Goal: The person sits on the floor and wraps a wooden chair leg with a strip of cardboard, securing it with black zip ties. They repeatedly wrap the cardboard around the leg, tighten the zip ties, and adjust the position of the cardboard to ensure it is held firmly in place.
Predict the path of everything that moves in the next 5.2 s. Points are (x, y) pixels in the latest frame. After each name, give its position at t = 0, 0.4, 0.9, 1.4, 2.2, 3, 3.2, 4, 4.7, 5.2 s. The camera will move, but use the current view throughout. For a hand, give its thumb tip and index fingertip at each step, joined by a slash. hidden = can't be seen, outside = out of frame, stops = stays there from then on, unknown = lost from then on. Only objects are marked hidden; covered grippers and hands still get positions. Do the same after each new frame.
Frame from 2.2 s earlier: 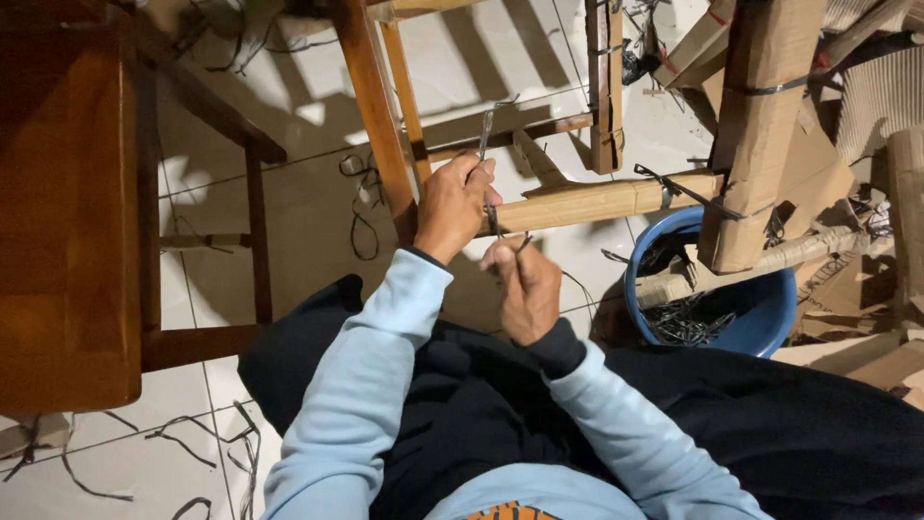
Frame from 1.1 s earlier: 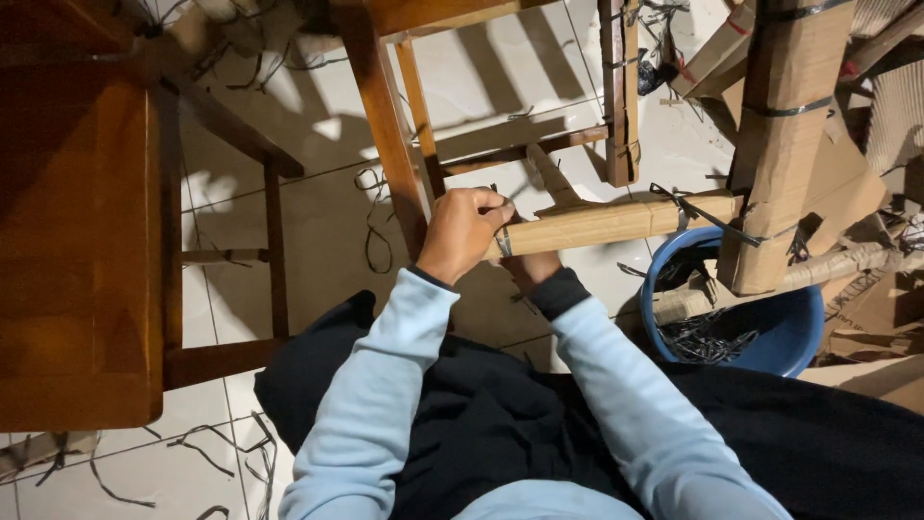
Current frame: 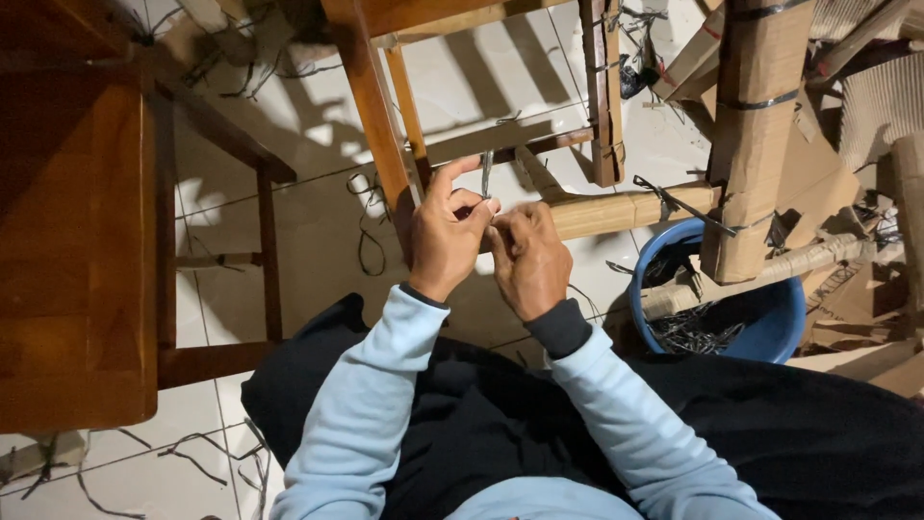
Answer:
black plastic tie string: (487, 195) (478, 190) (503, 209) (495, 216) (502, 213) (498, 217) (496, 222) (499, 230) (492, 229) (503, 232)
left hand: (491, 201)/(479, 159) (478, 196)/(467, 155) (494, 217)/(500, 205) (491, 206)/(491, 205) (496, 214)/(491, 199) (492, 211)/(483, 192) (488, 222)/(491, 214) (478, 211)/(474, 217) (483, 188)/(490, 208) (500, 210)/(508, 201)
right hand: (491, 230)/(495, 225) (487, 215)/(498, 222) (503, 202)/(520, 201) (507, 205)/(524, 215) (505, 202)/(517, 195) (513, 207)/(516, 206) (508, 203)/(514, 206) (529, 244)/(534, 242) (476, 257)/(488, 262) (524, 236)/(524, 249)

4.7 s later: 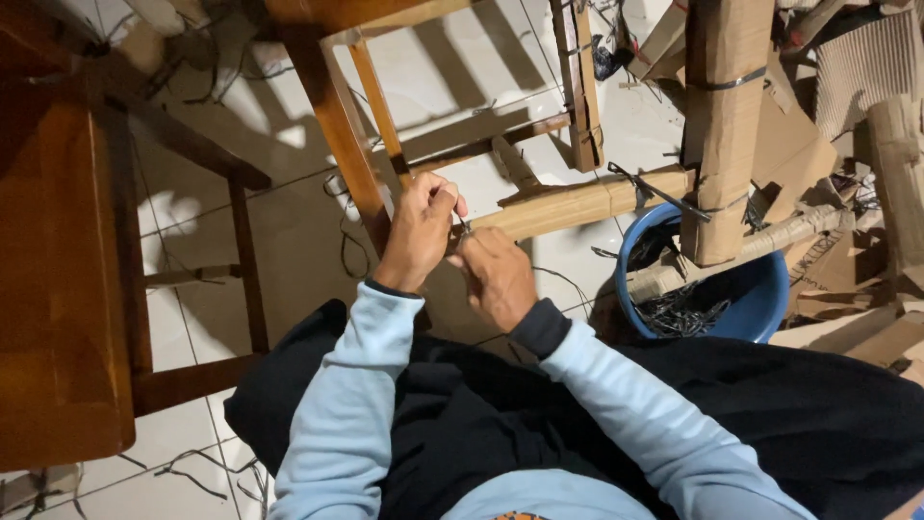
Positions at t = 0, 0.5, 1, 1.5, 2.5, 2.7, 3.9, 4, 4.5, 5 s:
left hand: (453, 186)/(462, 206) (471, 208)/(479, 198) (474, 219)/(480, 215) (473, 215)/(470, 214) (466, 205)/(466, 208) (464, 204)/(464, 205) (461, 226)/(451, 196) (460, 224)/(463, 204) (465, 217)/(465, 211) (469, 218)/(463, 209)
right hand: (451, 258)/(464, 262) (497, 235)/(498, 247) (487, 202)/(486, 192) (496, 206)/(497, 194) (497, 213)/(495, 220) (485, 238)/(481, 238) (483, 239)/(483, 240) (481, 241)/(479, 240) (503, 216)/(496, 206) (477, 216)/(483, 215)

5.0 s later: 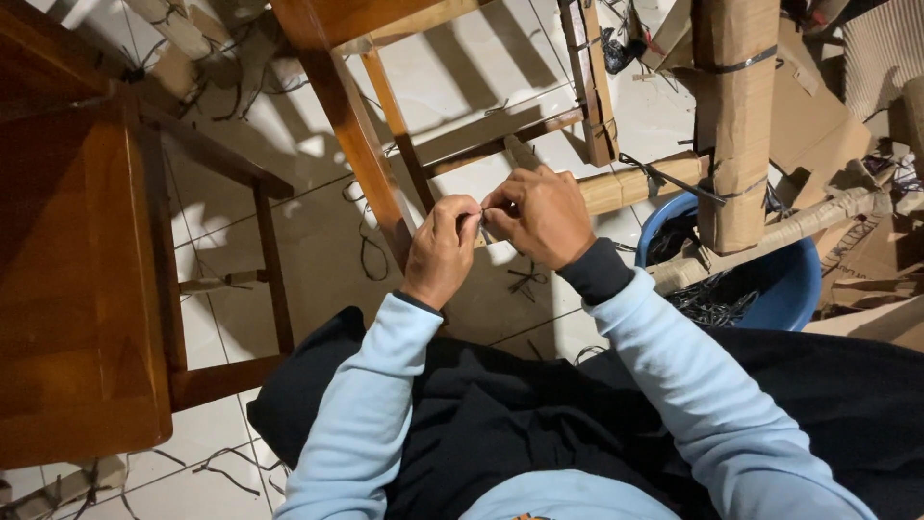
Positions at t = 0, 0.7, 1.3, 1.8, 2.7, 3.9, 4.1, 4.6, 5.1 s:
left hand: (480, 215)/(473, 206) (465, 230)/(460, 228) (459, 234)/(456, 234) (457, 232)/(451, 228) (469, 214)/(463, 199) (485, 205)/(485, 194) (477, 192)/(477, 194) (466, 188)/(469, 196) (476, 192)/(479, 203)
right hand: (488, 213)/(495, 212) (482, 217)/(487, 218) (485, 217)/(483, 215) (487, 216)/(482, 215) (478, 190)/(494, 204) (478, 162)/(482, 179) (489, 203)/(501, 193) (484, 220)/(493, 222) (503, 262)/(501, 266)

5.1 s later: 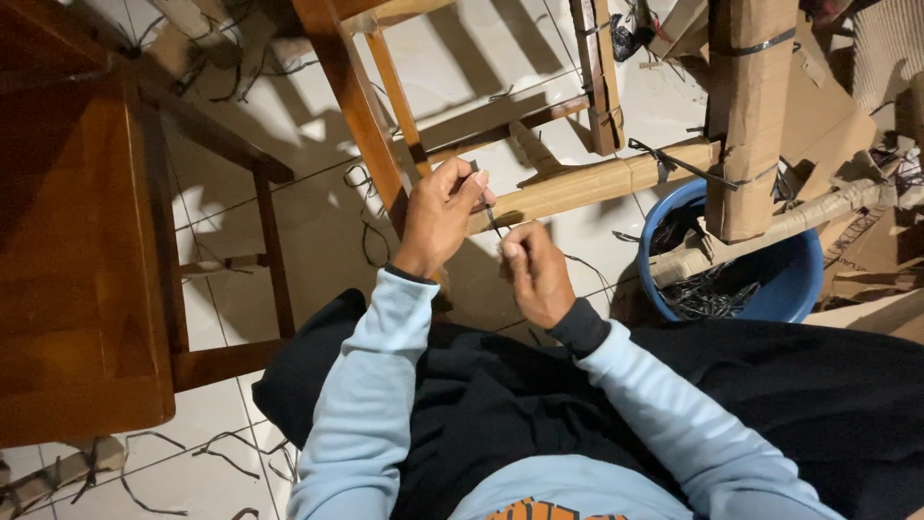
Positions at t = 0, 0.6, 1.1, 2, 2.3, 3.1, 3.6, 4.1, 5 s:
black plastic tie string: (489, 214) (486, 208) (476, 221) (486, 208) (478, 229) (507, 201) (504, 202) (505, 207) (508, 211)
left hand: (485, 174)/(487, 186) (471, 168)/(474, 183) (447, 152)/(455, 170) (450, 150)/(457, 166) (462, 158)/(468, 174) (509, 200)/(499, 232) (501, 193)/(511, 215) (496, 205)/(506, 194) (503, 196)/(506, 194)
right hand: (510, 246)/(508, 250) (506, 233)/(509, 247) (494, 241)/(509, 242) (513, 246)/(501, 232) (501, 235)/(499, 244) (570, 142)/(566, 127) (520, 205)/(514, 209) (533, 203)/(521, 199) (526, 214)/(534, 224)

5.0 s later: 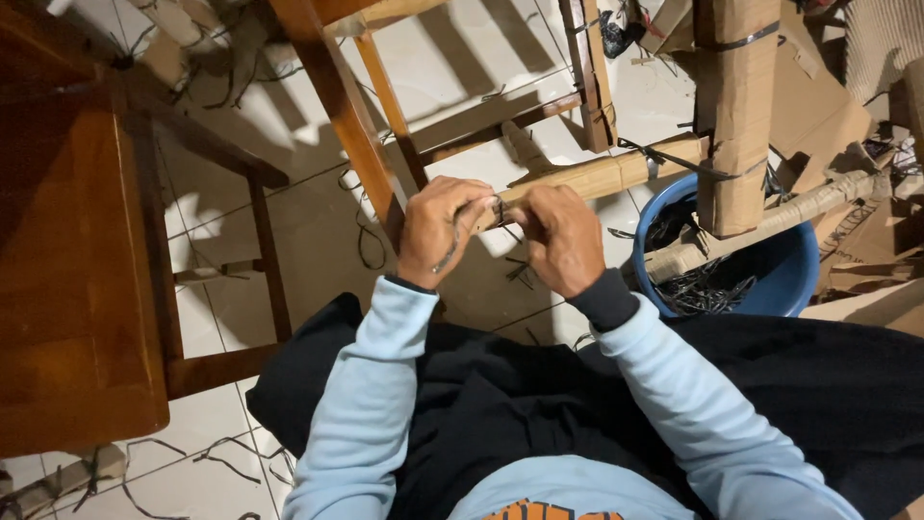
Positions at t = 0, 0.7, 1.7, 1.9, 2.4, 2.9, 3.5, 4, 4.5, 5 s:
left hand: (491, 196)/(494, 194) (489, 177)/(489, 186) (493, 189)/(491, 204) (490, 180)/(493, 195) (490, 191)/(489, 180) (480, 193)/(496, 176) (484, 191)/(484, 169) (476, 218)/(473, 221) (489, 227)/(482, 236) (486, 236)/(486, 235)
right hand: (515, 214)/(524, 223) (509, 255)/(518, 262) (509, 196)/(511, 192) (520, 191)/(523, 194) (504, 222)/(495, 217) (509, 210)/(501, 205) (492, 189)/(497, 185) (496, 184)/(498, 176) (488, 183)/(500, 173) (485, 181)/(489, 181)

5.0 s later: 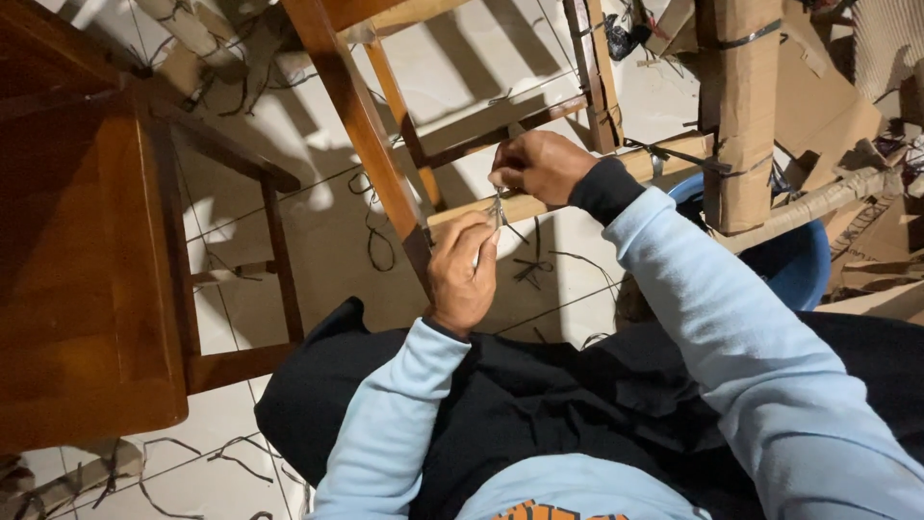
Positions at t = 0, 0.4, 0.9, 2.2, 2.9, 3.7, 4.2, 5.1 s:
wooden chair partly wrapped in cardboard: (540, 98) (540, 98) (540, 98) (545, 81) (558, 96) (560, 90) (560, 88) (567, 77)
long crumpled cardboard sleeve: (771, 221) (771, 221) (771, 221) (771, 221) (771, 221) (782, 217) (811, 213) (512, 198)
left hand: (495, 232)/(494, 231) (510, 232)/(512, 234) (408, 203)/(385, 192) (435, 215)/(419, 212) (437, 201)/(433, 216) (414, 197)/(383, 203) (417, 202)/(386, 201) (490, 180)/(477, 162)
right hand: (493, 180)/(498, 180) (508, 184)/(503, 172) (625, 226)/(618, 215) (591, 196)/(585, 211) (757, 155)/(783, 132) (781, 214)/(800, 218) (781, 219)/(811, 220) (529, 283)/(543, 206)

